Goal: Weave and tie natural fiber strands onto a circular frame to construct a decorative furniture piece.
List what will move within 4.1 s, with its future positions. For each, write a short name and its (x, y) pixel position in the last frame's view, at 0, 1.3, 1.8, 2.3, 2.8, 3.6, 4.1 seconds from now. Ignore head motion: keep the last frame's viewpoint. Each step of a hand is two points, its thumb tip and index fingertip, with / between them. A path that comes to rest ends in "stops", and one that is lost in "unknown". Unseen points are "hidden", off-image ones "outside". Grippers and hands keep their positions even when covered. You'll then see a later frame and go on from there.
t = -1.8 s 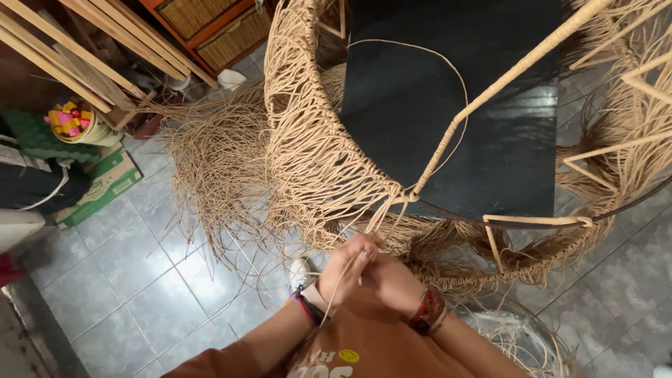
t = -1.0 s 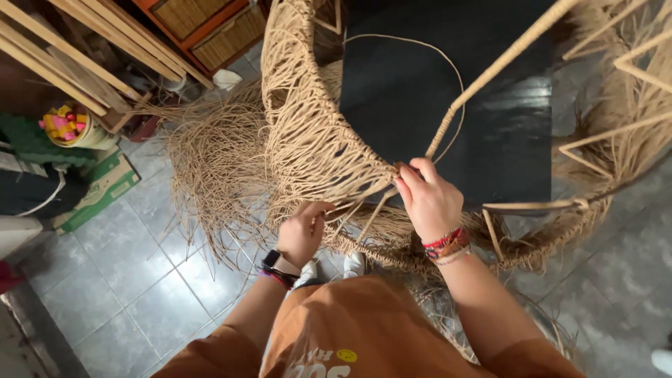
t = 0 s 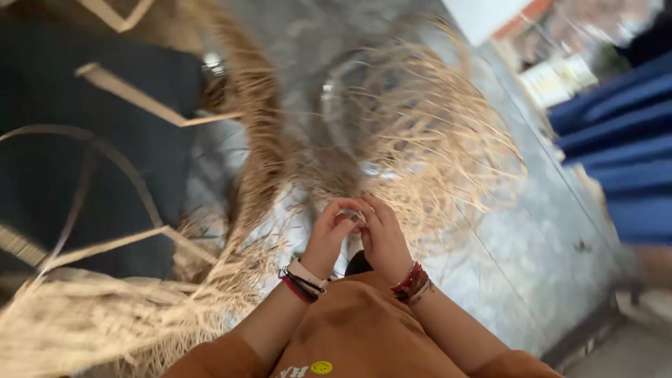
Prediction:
tan fiber strand: hidden (518, 236) (570, 230) (547, 212) (582, 223) (596, 229) (568, 218)
left hand: (352, 220)/(358, 205) (508, 261)/(494, 266) (579, 164)/(589, 173) (545, 206)/(563, 189) (546, 130)/(564, 122) (596, 145)/(604, 153) (557, 213)/(573, 207)
right hand: (363, 226)/(357, 203) (533, 195)/(512, 192) (570, 278)/(552, 274) (546, 230)/(533, 228) (622, 293)/(610, 284) (600, 309)/(582, 303) (561, 238)/(548, 230)

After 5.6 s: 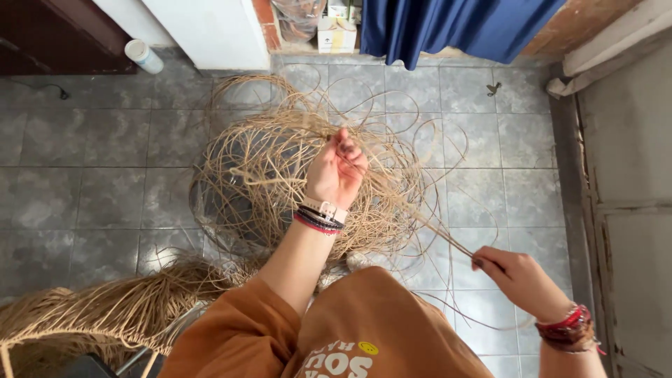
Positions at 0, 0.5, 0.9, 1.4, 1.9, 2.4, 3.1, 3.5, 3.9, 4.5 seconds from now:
tan fiber strand: (404, 205) (397, 204) (396, 184) (400, 183) (397, 186) (393, 204) (390, 217) (389, 226) (382, 233) (403, 269)
left hand: (338, 134)/(347, 136) (375, 172)/(387, 176) (396, 183)/(407, 186) (395, 183)/(411, 187) (394, 181)/(404, 179) (375, 175)/(383, 173) (343, 182)/(358, 183) (366, 201)/(386, 193) (346, 200)/(366, 190) (388, 278)/(375, 274)
right hand: (478, 260)/(471, 271) (422, 224)/(419, 237) (405, 214)/(401, 218) (413, 219)/(400, 223) (416, 212)/(398, 214) (426, 227)/(411, 232) (432, 245)/(416, 257) (417, 252)/(403, 262) (425, 268)/(411, 280) (436, 272)/(430, 283)

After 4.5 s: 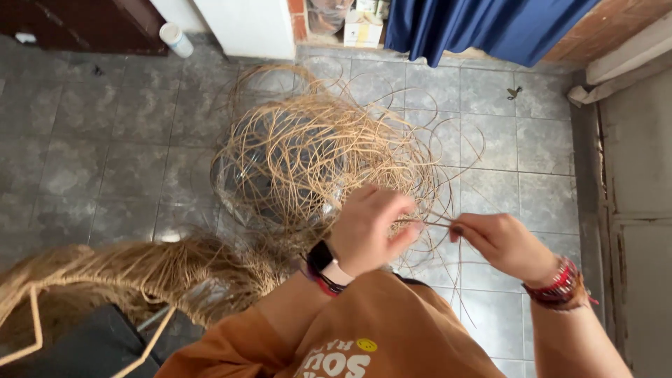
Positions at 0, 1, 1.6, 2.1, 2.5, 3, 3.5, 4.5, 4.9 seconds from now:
tan fiber strand: (428, 222) (350, 338) outside outside outside outside outside outside outside
left hand: (416, 224)/(405, 217) outside outside outside outside outside outside outside outside
right hand: (459, 230)/(452, 243) (376, 288)/(384, 277) outside outside outside outside outside outside outside

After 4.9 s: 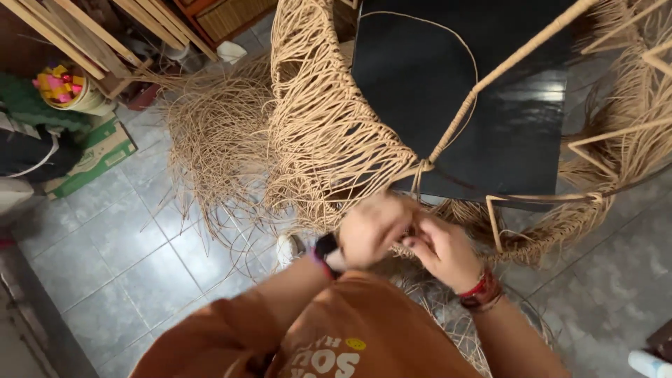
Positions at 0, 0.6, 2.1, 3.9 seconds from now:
tan fiber strand: (416, 194) (403, 201) (397, 205) (394, 198)
left hand: (404, 226)/(407, 223) (404, 238)/(402, 225) (402, 228)/(405, 225) (376, 252)/(386, 246)
right hand: (406, 235)/(406, 219) (418, 211)/(407, 213) (412, 210)/(403, 201) (405, 215)/(395, 200)

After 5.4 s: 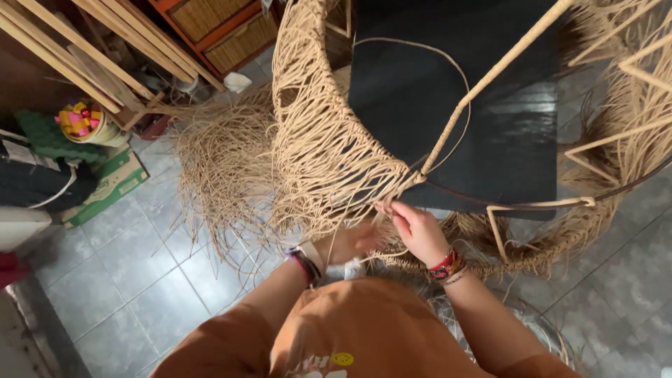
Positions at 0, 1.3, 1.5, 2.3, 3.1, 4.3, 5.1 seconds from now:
tan fiber strand: (382, 205) (403, 165) (402, 166) (383, 208) hidden hidden hidden
left hand: (374, 250)/(370, 246) (415, 114)/(410, 121) (407, 109)/(406, 112) (380, 226)/(381, 238) (301, 236)/(302, 229) outside outside
right hand: (396, 219)/(388, 206) (414, 227)/(400, 233) (409, 232)/(396, 240) (395, 239)/(394, 241) (411, 192)/(426, 172) outside outside

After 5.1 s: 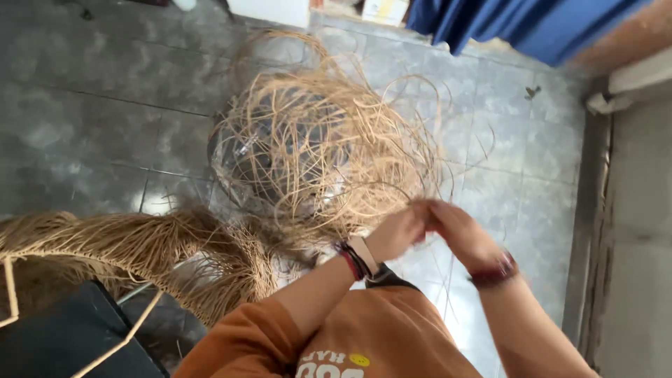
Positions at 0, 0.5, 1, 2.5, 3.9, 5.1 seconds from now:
tan fiber strand: (425, 208) (431, 220) (440, 193) (425, 198) (466, 194) (488, 199)
left hand: (428, 220)/(422, 237) (382, 144)/(392, 146) (414, 169)/(431, 178) (409, 159)/(406, 155) (434, 141)/(448, 167) (437, 173)/(450, 164)
right hand: (418, 202)/(411, 203) (469, 264)/(460, 270) (446, 202)/(437, 206) (452, 217)/(443, 213) (490, 232)/(480, 221) (491, 234)/(470, 241)

